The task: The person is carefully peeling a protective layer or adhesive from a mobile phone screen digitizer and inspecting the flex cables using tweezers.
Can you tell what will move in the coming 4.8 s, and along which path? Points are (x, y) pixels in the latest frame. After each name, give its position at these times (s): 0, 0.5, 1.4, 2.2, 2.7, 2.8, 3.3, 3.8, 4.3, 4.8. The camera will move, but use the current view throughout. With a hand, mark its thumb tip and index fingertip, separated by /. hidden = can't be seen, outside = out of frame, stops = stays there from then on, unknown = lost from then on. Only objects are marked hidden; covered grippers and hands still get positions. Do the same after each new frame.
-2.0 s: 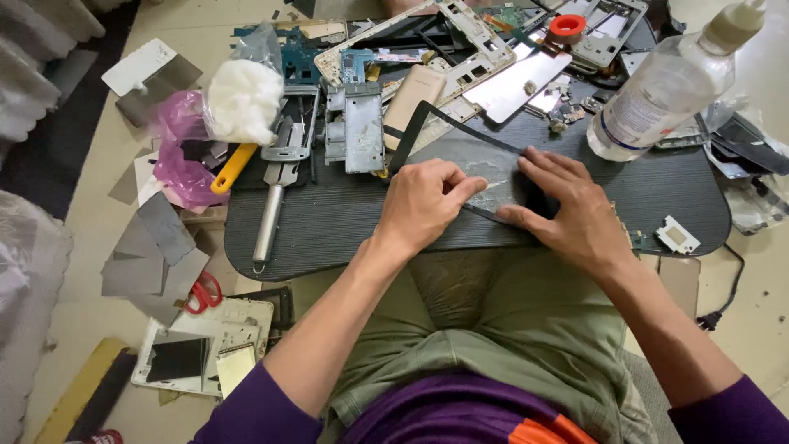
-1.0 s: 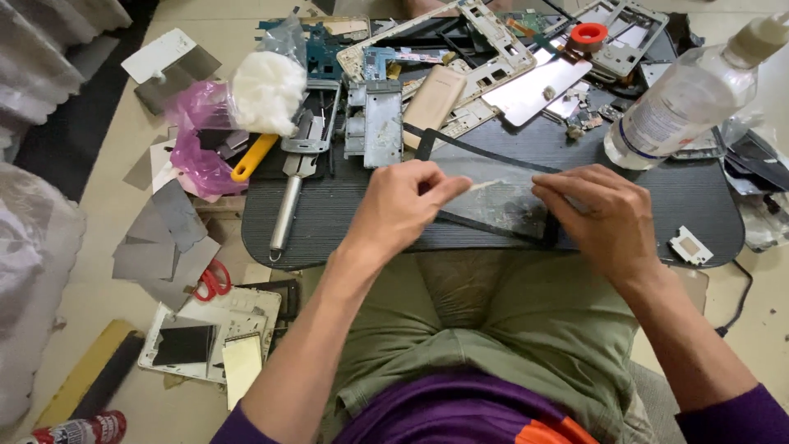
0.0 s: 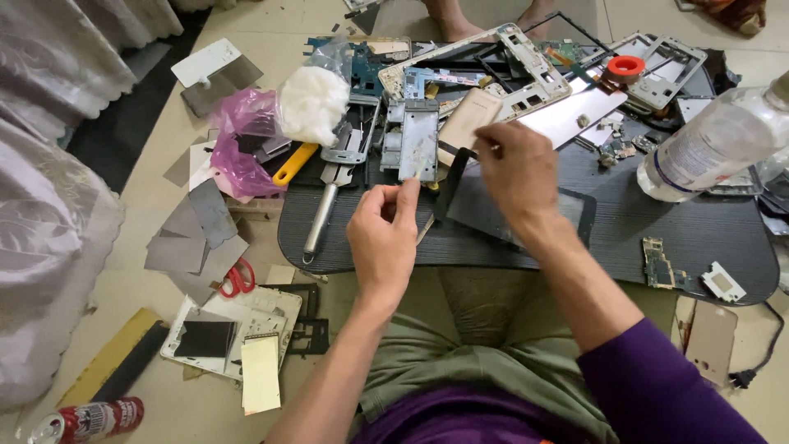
slim metal tweezers: (432, 179) (391, 167) (419, 187) (414, 195) (398, 219) stops
curved-tip metal tweezers: hidden (498, 138) (565, 147) (504, 217) stops
left hand: (413, 180)/(415, 205) (386, 174)/(394, 195) (417, 193)/(412, 200) (424, 203)/(413, 189) (359, 170)/(372, 160) (359, 169)/(372, 159) (362, 176)/(377, 167) (364, 181)/(379, 160) (372, 164)/(374, 157) (373, 159)/(375, 145)
right hand: (481, 142)/(476, 134) (503, 140)/(496, 135) (612, 157)/(611, 153) (546, 217)/(546, 216) (547, 218)/(547, 219) (547, 219)/(547, 221) (550, 219)/(548, 219) (555, 216)/(553, 215) stops

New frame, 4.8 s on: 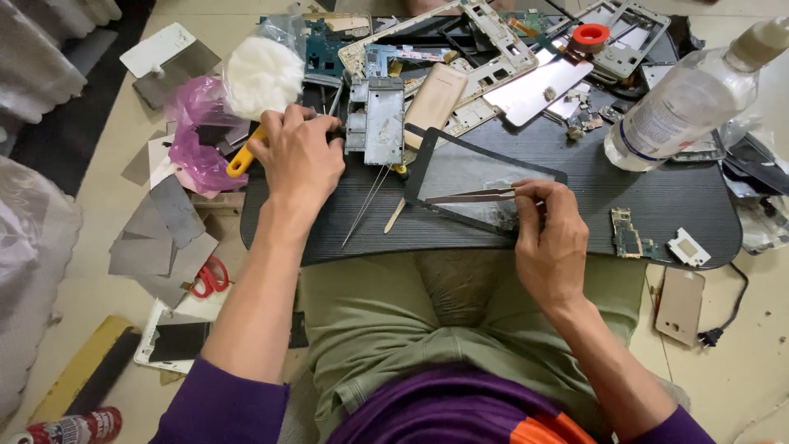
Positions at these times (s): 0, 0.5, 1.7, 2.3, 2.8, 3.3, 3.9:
curved-tip metal tweezers: (473, 196) (473, 197) (476, 193) (478, 193) (472, 205) (489, 217) (501, 214)
small flat pry stick: (394, 216) (394, 216) (394, 216) (395, 195) (381, 198) stops
left hand: (336, 145)/(338, 130) (330, 149)/(331, 138) (383, 156)/(386, 146) (384, 201)/(383, 183) (474, 219)/(461, 197) (486, 229)/(477, 214) (502, 220)/(496, 211)
right hand: (522, 192)/(520, 191) (521, 194)/(520, 193) (529, 189)/(526, 191) (528, 189)/(527, 190) (504, 200)/(503, 198) (528, 247)/(555, 169) (515, 233)/(542, 178)

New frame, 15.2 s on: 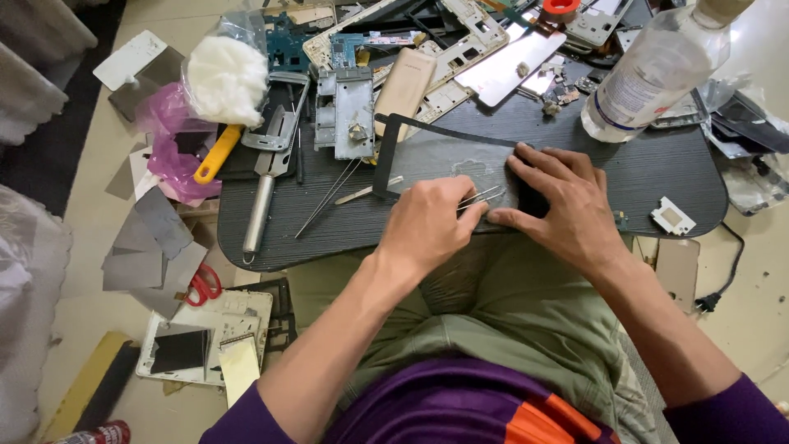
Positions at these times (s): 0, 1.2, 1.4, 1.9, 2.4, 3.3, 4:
curved-tip metal tweezers: (477, 199) (343, 164) (332, 156) (420, 207) (475, 197) (481, 201) (483, 203)
left hand: (478, 208)/(467, 206) (354, 166)/(357, 177) (347, 157)/(339, 172) (441, 193)/(437, 204) (480, 198)/(468, 207) (481, 201)/(470, 215) (477, 201)/(470, 217)
right hand: (488, 217)/(506, 159) (488, 207)/(506, 162) (487, 205)/(506, 162) (498, 210)/(513, 170) stops

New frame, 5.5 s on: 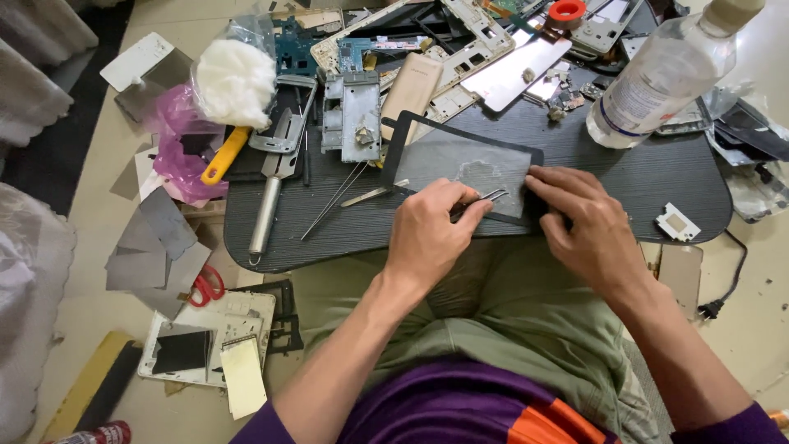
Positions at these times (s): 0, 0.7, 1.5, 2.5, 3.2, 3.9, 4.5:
black-bordered glass digitizer: (462, 168) (456, 174) (455, 175) (455, 175) (440, 177) (405, 183) (405, 183)
curved-tip metal tweezers: (481, 200) (477, 193) (478, 185) (477, 184) (473, 182) (365, 167) (412, 175)
left hand: (486, 205)/(476, 206) (478, 198)/(469, 199) (472, 189)/(464, 195) (473, 189)/(463, 194) (468, 189)/(461, 194) (364, 180)/(368, 189) (410, 183)/(407, 194)
right hand: (553, 208)/(524, 178) (541, 206)/(506, 185) (529, 206)/(501, 176) (540, 201)/(506, 175) (525, 187)/(514, 153) (358, 109)/(353, 100) (456, 167)/(448, 152)

